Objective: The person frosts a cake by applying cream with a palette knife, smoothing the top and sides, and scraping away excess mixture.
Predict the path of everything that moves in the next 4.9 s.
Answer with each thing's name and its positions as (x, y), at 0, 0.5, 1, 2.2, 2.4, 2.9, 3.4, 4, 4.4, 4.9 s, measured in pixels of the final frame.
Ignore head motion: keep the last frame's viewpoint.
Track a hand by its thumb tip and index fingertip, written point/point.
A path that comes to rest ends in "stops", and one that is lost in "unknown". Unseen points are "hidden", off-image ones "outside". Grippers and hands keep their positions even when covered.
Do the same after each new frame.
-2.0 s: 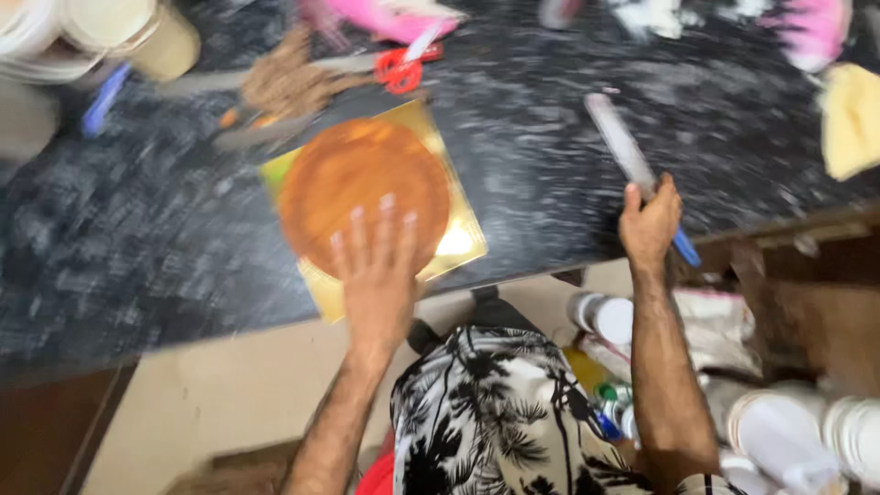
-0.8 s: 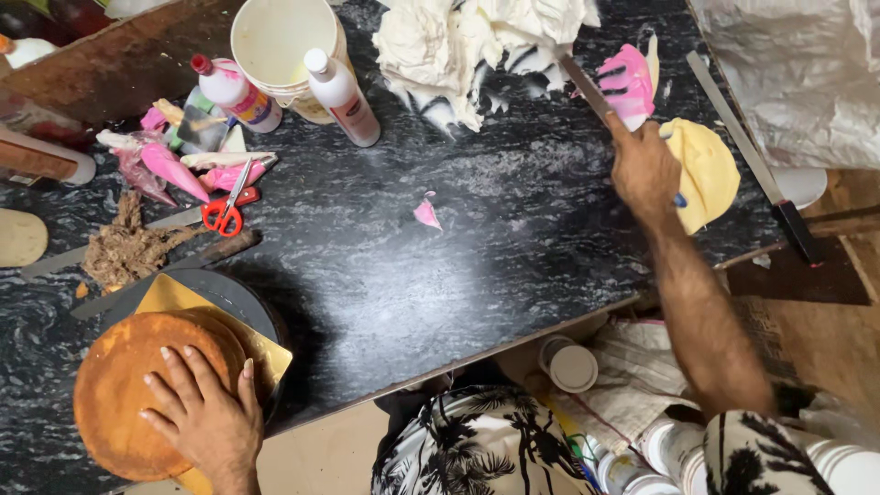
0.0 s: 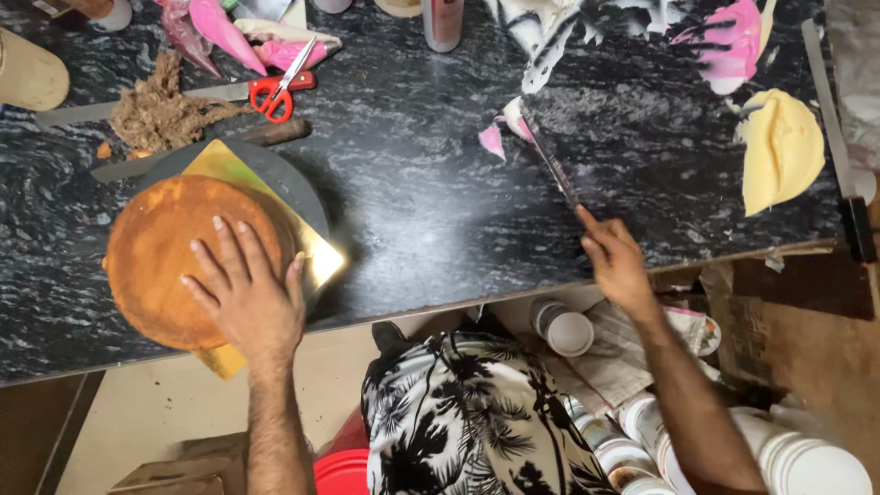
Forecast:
palette knife with blue handle: (564, 186) (556, 202) (594, 264) (492, 268) (448, 227) (314, 241) (333, 264) (357, 215) (355, 232) (362, 221)
round cake on square gold board: (199, 261) (202, 269) (229, 272) (203, 267) (265, 223) (290, 197) (268, 208) (264, 194) (266, 195) (254, 203)
dark round cake turntable: (227, 241) (204, 258) (247, 272) (188, 275) (247, 251) (264, 242) (238, 252) (238, 237) (242, 236) (230, 247)
left hand: (304, 258)/(240, 224) (309, 259)/(232, 219) (288, 249)/(229, 208) (249, 313)/(167, 287) (195, 342)/(208, 332) (270, 295)/(275, 278) (238, 324)/(254, 301) (261, 308)/(277, 294) (283, 303)/(285, 298) (260, 323)/(277, 309)
right hand: (581, 242)/(579, 206) (563, 227)/(572, 204) (583, 287)/(603, 292) (502, 293)/(502, 265) (466, 269)/(464, 226) (362, 272)/(323, 247) (384, 296)/(356, 272) (394, 249)/(349, 218) (398, 261)/(348, 238) (400, 252)/(355, 224)

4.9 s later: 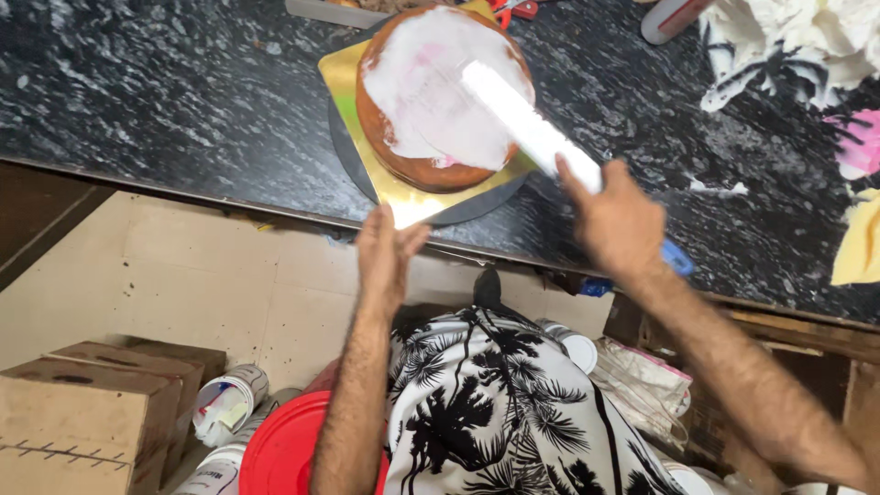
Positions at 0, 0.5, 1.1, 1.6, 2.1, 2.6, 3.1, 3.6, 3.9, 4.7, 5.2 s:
palette knife with blue handle: (568, 162) (578, 166) (509, 218) (569, 205) (594, 177) (529, 169) (473, 149) (533, 114) (574, 203) (629, 153) (580, 197)
round cake on square gold board: (445, 96) (450, 101) (449, 103) (449, 102) (453, 99) (464, 110) (462, 102) (473, 110) (456, 99) (465, 102) (449, 103)
dark round cake turntable: (435, 121) (444, 126) (444, 124) (442, 125) (446, 123) (454, 130) (448, 121) (460, 129) (445, 120) (453, 122) (440, 124)
left hand: (382, 211)/(393, 206) (391, 198)/(390, 197) (411, 216)/(398, 210) (423, 223)/(431, 221) (383, 203)/(387, 200) (381, 175)/(398, 176) (401, 194)/(415, 185) (379, 171)/(387, 164) (328, 127)/(337, 124) (396, 187)/(411, 182) (318, 147)/(329, 149)
right hand: (583, 207)/(560, 162) (595, 212)/(582, 178) (541, 277)/(527, 237) (590, 247)/(558, 204) (609, 228)/(599, 188) (562, 211)/(543, 175) (505, 177)/(485, 142) (552, 149)/(544, 116) (604, 242)/(552, 196) (633, 194)/(615, 152) (611, 240)/(565, 192)

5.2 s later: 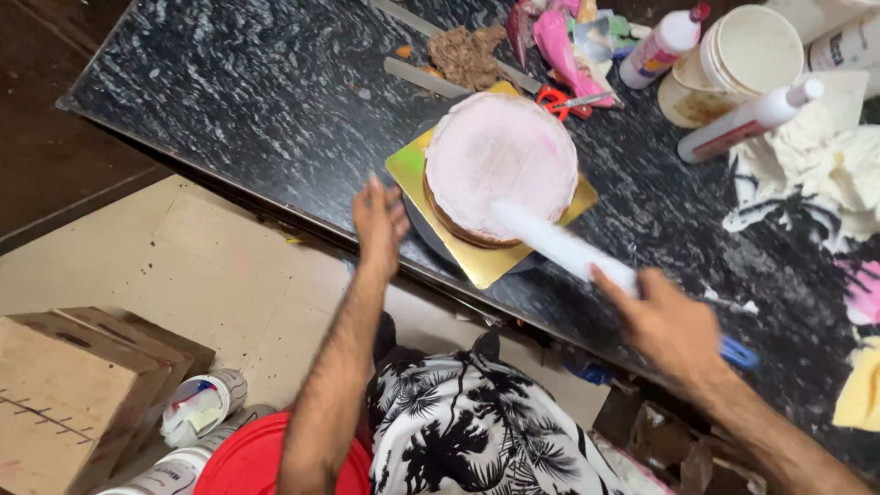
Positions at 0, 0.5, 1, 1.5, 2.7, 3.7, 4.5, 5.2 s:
palette knife with blue handle: (608, 272) (510, 219) (609, 236) (586, 195) (624, 232) (539, 268) (525, 250) (534, 208)
round cake on square gold board: (499, 168) (505, 157) (502, 165) (515, 187) (480, 179) (498, 177) (473, 183) (449, 183)
dark round cake turntable: (487, 184) (490, 178) (490, 184) (502, 203) (469, 200) (484, 189) (462, 203) (437, 194)
left hand: (377, 180)/(382, 184) (412, 196)/(419, 196) (411, 213)/(422, 212) (473, 270)/(483, 267) (381, 231)/(403, 225) (392, 191)/(402, 198) (430, 271)/(435, 272) (375, 239)/(390, 233)
right hand: (630, 318)/(595, 265) (547, 254)/(529, 220) (624, 279)/(618, 243) (626, 243)/(597, 202) (682, 239)/(621, 229) (555, 304)/(530, 270) (536, 278)/(518, 242) (563, 236)/(517, 226)

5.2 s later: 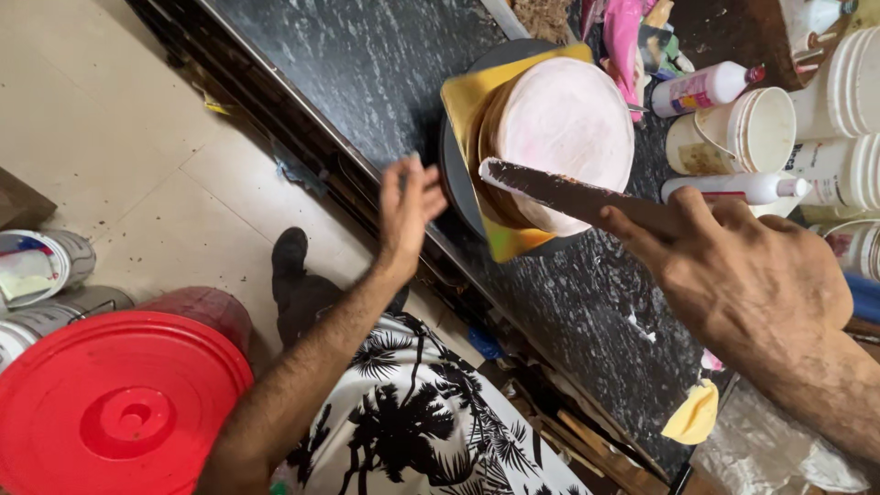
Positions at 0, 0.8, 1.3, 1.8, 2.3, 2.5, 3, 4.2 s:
palette knife with blue handle: (653, 220) (662, 258) (643, 379) (538, 361) (533, 356) (541, 350) (512, 309) (633, 351)
round cake on square gold board: (560, 146) (565, 121) (614, 128) (639, 151) stops
dark round cake turntable: (527, 148) (530, 132) (585, 130) (614, 156) stops
left hand: (412, 163)/(414, 158) (404, 121)/(408, 125) (430, 173)/(435, 179) (479, 304)/(496, 252) (476, 294)/(499, 247) (482, 296)/(504, 244) (490, 293)/(512, 245) (486, 268)/(508, 221)
right hand: (679, 264)/(617, 228) (705, 298)/(654, 260) (609, 402)/(639, 390) (533, 388)/(511, 388) (512, 387)/(511, 381) (543, 392)/(543, 384) (506, 344)/(520, 330) (625, 368)/(630, 361)

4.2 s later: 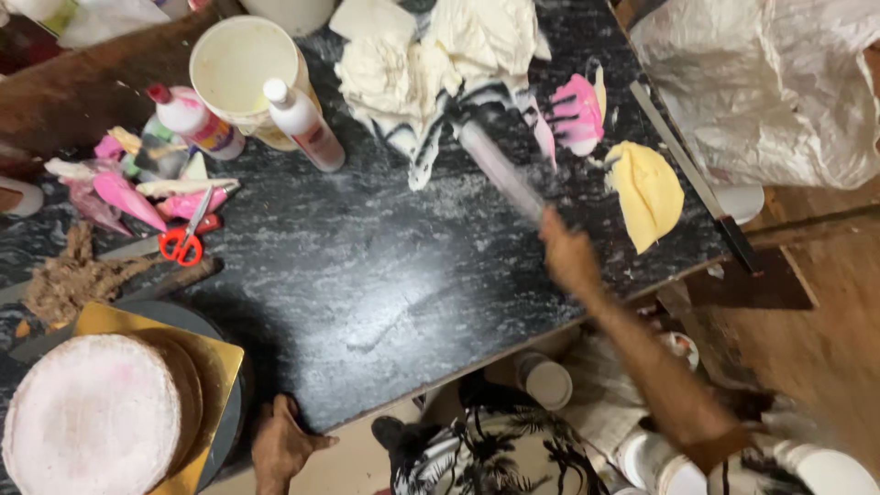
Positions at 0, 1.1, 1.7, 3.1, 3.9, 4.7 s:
palette knife with blue handle: (529, 203) (543, 202) (542, 226) (614, 273) (524, 301) (554, 284)
round cake on square gold board: (99, 415) (99, 415) (99, 415) (99, 415) (139, 437) (141, 473)
dark round cake turntable: (140, 396) (140, 396) (140, 396) (140, 396) (177, 420) (180, 451)
left hand: (335, 444)/(294, 411) (331, 446)/(287, 415) (330, 448)/(284, 415) (345, 449)/(306, 420) outside/(174, 489) outside/(193, 480)
right hand: (548, 224)/(544, 207) (562, 213)/(564, 194) (572, 261)/(552, 229) (622, 291)/(627, 263) (542, 335)/(539, 341) (572, 324)/(566, 296)

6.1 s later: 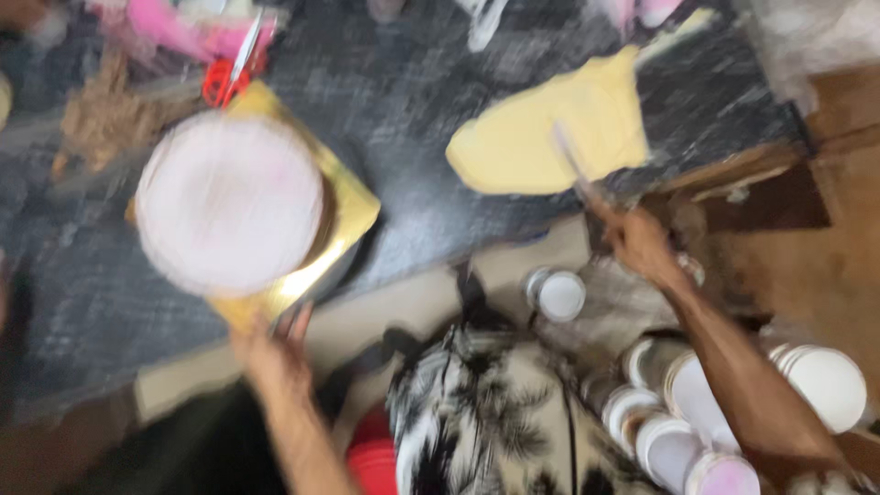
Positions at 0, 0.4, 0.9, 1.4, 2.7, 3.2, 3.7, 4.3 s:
palette knife with blue handle: (588, 190) (647, 185) (480, 236) (444, 204) (609, 152) (508, 146) (304, 192) (342, 182)
round cake on square gold board: (232, 205) (232, 205) (109, 217) (146, 234) (170, 211) (164, 229) (216, 210) (183, 229)
dark round cake turntable: (261, 206) (261, 206) (151, 224) (176, 244) (206, 210) (199, 232) (242, 222) (210, 237)
left hand: (255, 310)/(232, 292) (244, 323)/(229, 309) (234, 304)/(223, 289) (232, 300)/(219, 279) (219, 319)/(208, 300) (253, 295)/(247, 282) (283, 280)/(273, 263) (283, 312)/(256, 292)
right hand: (608, 223)/(596, 191) (654, 218)/(654, 186) (494, 260)/(489, 229) (473, 256)/(462, 195) (611, 186)/(615, 153) (535, 188)/(519, 138) (350, 210)/(316, 187) (378, 225)/(347, 199)

